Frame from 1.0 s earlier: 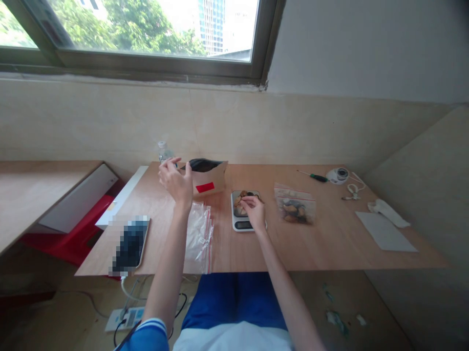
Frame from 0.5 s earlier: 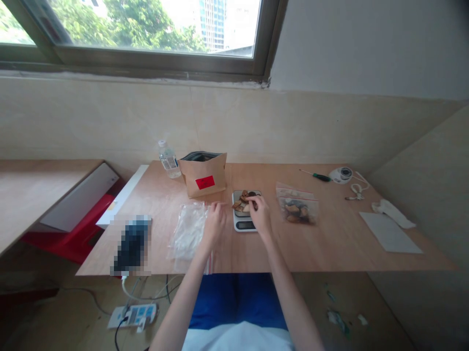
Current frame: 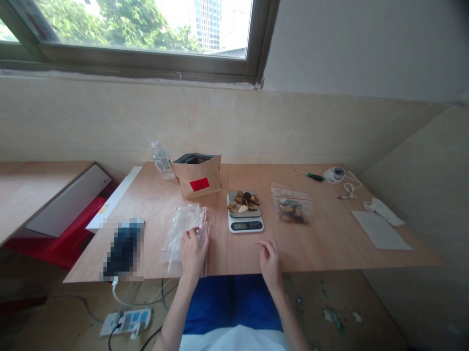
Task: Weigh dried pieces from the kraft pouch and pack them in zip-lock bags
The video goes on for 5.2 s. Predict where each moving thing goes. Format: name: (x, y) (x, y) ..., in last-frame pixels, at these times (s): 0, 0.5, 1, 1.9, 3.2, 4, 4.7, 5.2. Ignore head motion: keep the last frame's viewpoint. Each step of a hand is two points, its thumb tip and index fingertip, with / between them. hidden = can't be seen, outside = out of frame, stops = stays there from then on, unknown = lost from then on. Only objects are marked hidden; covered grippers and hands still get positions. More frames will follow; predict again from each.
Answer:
clear zip-lock bag: (185, 238) (188, 241) (214, 251) (233, 215) (232, 219) (228, 216) stops
dark dried piece: (247, 196) (247, 196) (247, 196) (247, 196) (247, 196) (247, 196) (247, 196) (231, 200)
left hand: (206, 234)/(200, 228) (205, 230)/(201, 231) (216, 229)/(212, 223) (213, 213)/(212, 216) (222, 214)/(223, 216) (212, 214)/(213, 219) stops
right hand: (263, 247)/(254, 244) (224, 266)/(212, 267) (219, 238)/(217, 239) (251, 208)/(252, 196) (250, 202)/(251, 198) (236, 204)/(231, 197) (236, 211)/(232, 209) (239, 198)/(236, 197)

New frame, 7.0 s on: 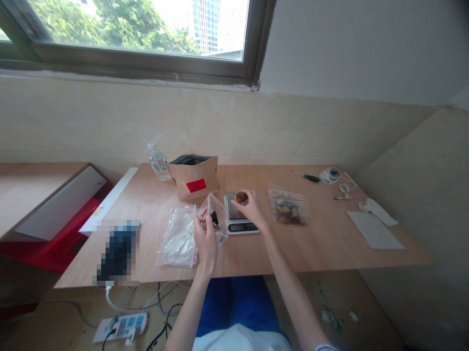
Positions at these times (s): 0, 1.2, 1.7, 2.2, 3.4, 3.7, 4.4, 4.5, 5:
clear zip-lock bag: (214, 218) (213, 219) (220, 217) (234, 235) (238, 235) stops
bunch of brown dried pieces: (241, 198) (216, 217) (222, 218) (234, 241) (239, 239) stops
left hand: (209, 215)/(210, 222) (204, 217)/(207, 223) (214, 222)/(218, 224) (219, 225)/(226, 223) (220, 223)/(221, 223) (219, 224)/(221, 223) (220, 225)/(221, 223) stops
right hand: (233, 202)/(238, 193) (222, 208)/(213, 200) (232, 227)/(228, 217) (252, 226)/(240, 220) (261, 222)/(257, 221) (261, 223)/(256, 221) (260, 224)/(256, 222) stops

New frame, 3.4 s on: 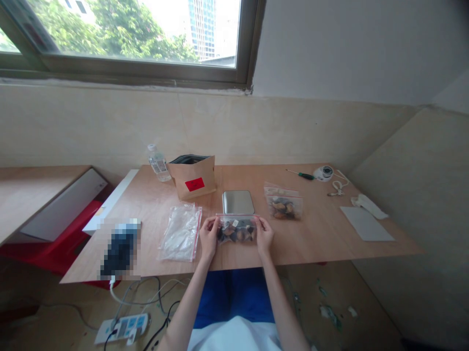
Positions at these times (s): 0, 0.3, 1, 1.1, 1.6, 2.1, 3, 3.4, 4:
right hand: (258, 218)/(254, 218) (258, 219)/(254, 217) (256, 219)/(253, 218) (254, 219)/(251, 218) (253, 219)/(250, 219) (254, 220)/(252, 219) (250, 223)/(248, 222) stops

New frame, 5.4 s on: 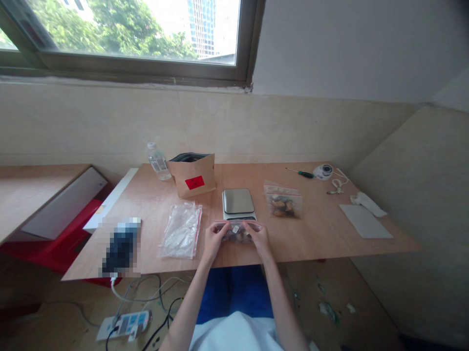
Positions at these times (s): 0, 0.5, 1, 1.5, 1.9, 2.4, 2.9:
clear zip-lock bag: (236, 232) (236, 232) (236, 233) (236, 232) (236, 232) (258, 227) (284, 214)
bunch of brown dried pieces: (236, 235) (236, 235) (236, 236) (236, 234) (237, 234) (260, 231) (283, 218)
left hand: (229, 225)/(229, 224) (230, 226)/(232, 225) (231, 227)/(233, 227) (234, 227)/(236, 227) (232, 226)/(233, 225) (233, 216)/(241, 222) (179, 153)/(172, 144)
right hand: (244, 223)/(242, 222) (244, 224)/(243, 223) (241, 225)/(240, 225) (238, 223)/(238, 226) (239, 222)/(239, 225) (265, 214)/(263, 219) (281, 214)/(289, 204)

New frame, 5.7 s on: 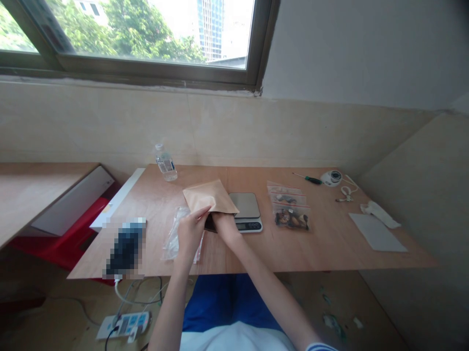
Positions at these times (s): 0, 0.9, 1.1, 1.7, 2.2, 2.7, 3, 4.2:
handful of brown and pale dried slices: hidden hidden (212, 223) (244, 213) (236, 197) (241, 201) (245, 204) (245, 204)
left hand: (207, 213)/(209, 207) (209, 214)/(211, 210) (207, 212)/(210, 208) (199, 210)/(203, 205) (198, 211)/(201, 207) (198, 211)/(201, 206) (200, 209)/(203, 205) (197, 209)/(199, 205)

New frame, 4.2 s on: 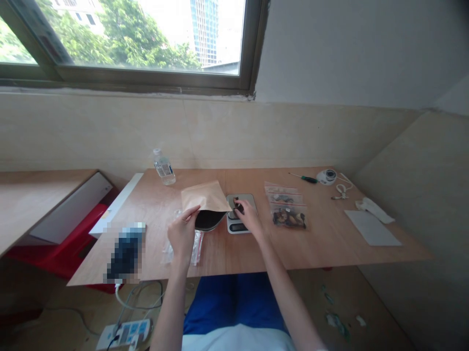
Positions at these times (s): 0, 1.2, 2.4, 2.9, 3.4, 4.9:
left hand: (196, 211)/(198, 207) (205, 217)/(207, 212) (203, 213)/(205, 209) (200, 217)/(203, 212) stops
right hand: (238, 208)/(235, 203) (203, 217)/(200, 216) (228, 221)/(218, 223) unknown

